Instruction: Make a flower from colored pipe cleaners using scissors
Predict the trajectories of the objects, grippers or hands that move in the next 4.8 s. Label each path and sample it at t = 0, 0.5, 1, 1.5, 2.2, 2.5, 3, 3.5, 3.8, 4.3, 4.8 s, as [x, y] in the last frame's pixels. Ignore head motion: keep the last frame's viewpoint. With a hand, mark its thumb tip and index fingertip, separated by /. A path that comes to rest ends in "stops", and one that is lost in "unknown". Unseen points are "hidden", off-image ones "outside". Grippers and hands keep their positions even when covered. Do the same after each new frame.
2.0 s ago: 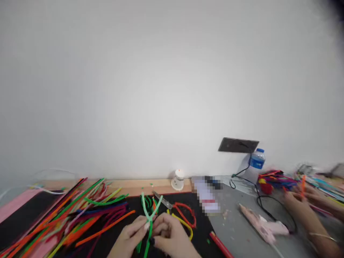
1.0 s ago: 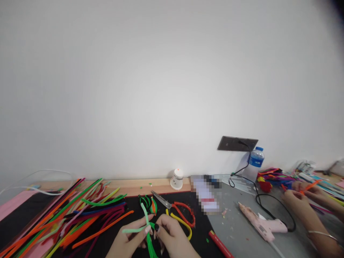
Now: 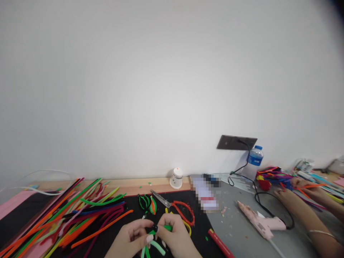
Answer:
green and mint pipe cleaner bundle: [151, 240] [147, 229] [151, 231] [145, 222] [147, 226] [147, 225] [146, 221] [149, 225] [150, 227] [151, 227] [152, 230]
left hand: [154, 235]/[153, 234] [150, 224]/[141, 240] [156, 230]/[147, 241] [146, 219]/[141, 231] [147, 222]/[139, 236] [147, 222]/[138, 235] [145, 219]/[137, 234] [149, 224]/[141, 238] [150, 228]/[144, 242] [152, 227]/[142, 242] [155, 232]/[144, 244]
right hand: [156, 228]/[160, 236] [157, 224]/[159, 224] [163, 213]/[166, 220] [156, 233]/[158, 232] [165, 219]/[167, 224] [168, 217]/[168, 223] [164, 219]/[163, 223] [160, 218]/[163, 224] [158, 218]/[160, 218] [164, 213]/[169, 222] [162, 217]/[165, 218]

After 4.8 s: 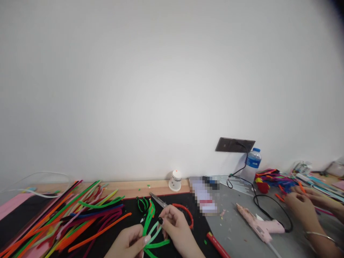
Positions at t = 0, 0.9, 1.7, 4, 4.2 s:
green and mint pipe cleaner bundle: [150, 234] [151, 231] [150, 234] [155, 245] [148, 227]
right hand: [160, 220]/[163, 221] [167, 219]/[168, 213] [162, 219]/[163, 220] [164, 219]/[168, 223] [168, 210]/[166, 217]

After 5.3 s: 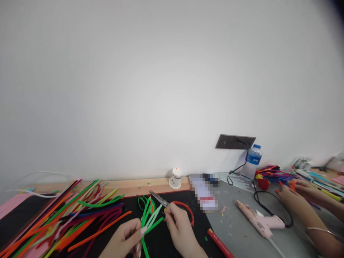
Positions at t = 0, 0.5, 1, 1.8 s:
green and mint pipe cleaner bundle: [149, 222] [144, 216] [144, 213] [151, 223]
left hand: [148, 228]/[138, 240] [143, 221]/[138, 236] [143, 220]/[138, 236] [151, 235]/[141, 247]
right hand: [168, 215]/[169, 222] [160, 218]/[160, 222] [163, 214]/[166, 224] [163, 212]/[167, 222]

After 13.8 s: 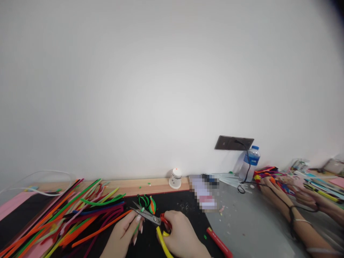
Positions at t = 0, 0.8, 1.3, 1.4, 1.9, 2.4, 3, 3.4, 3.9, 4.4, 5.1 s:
green and mint pipe cleaner bundle: [138, 224] [136, 229] [136, 230] [136, 231] [138, 231] [156, 226] [153, 231] [152, 231] [154, 229] [153, 230] [152, 225]
red and yellow handled scissors: [161, 223] [159, 222] [159, 222] [159, 221] [171, 206] [169, 209] stops
left hand: [142, 216]/[142, 228] [144, 215]/[144, 225] [143, 216]/[144, 227] [143, 217]/[144, 224] [144, 218]/[148, 217] [147, 222]/[150, 225] [150, 224]/[143, 237] [150, 224]/[144, 235] [151, 224]/[146, 237] [151, 224]/[146, 241] [149, 223]/[145, 240]
right hand: [164, 232]/[167, 232] [156, 242]/[165, 228] [157, 237]/[165, 232] [158, 234]/[165, 232] [176, 216]/[175, 211] [164, 215]/[161, 217] [157, 227]/[158, 237] [157, 229]/[157, 239] [160, 221]/[162, 232] [155, 225]/[159, 231] [155, 222]/[156, 226]

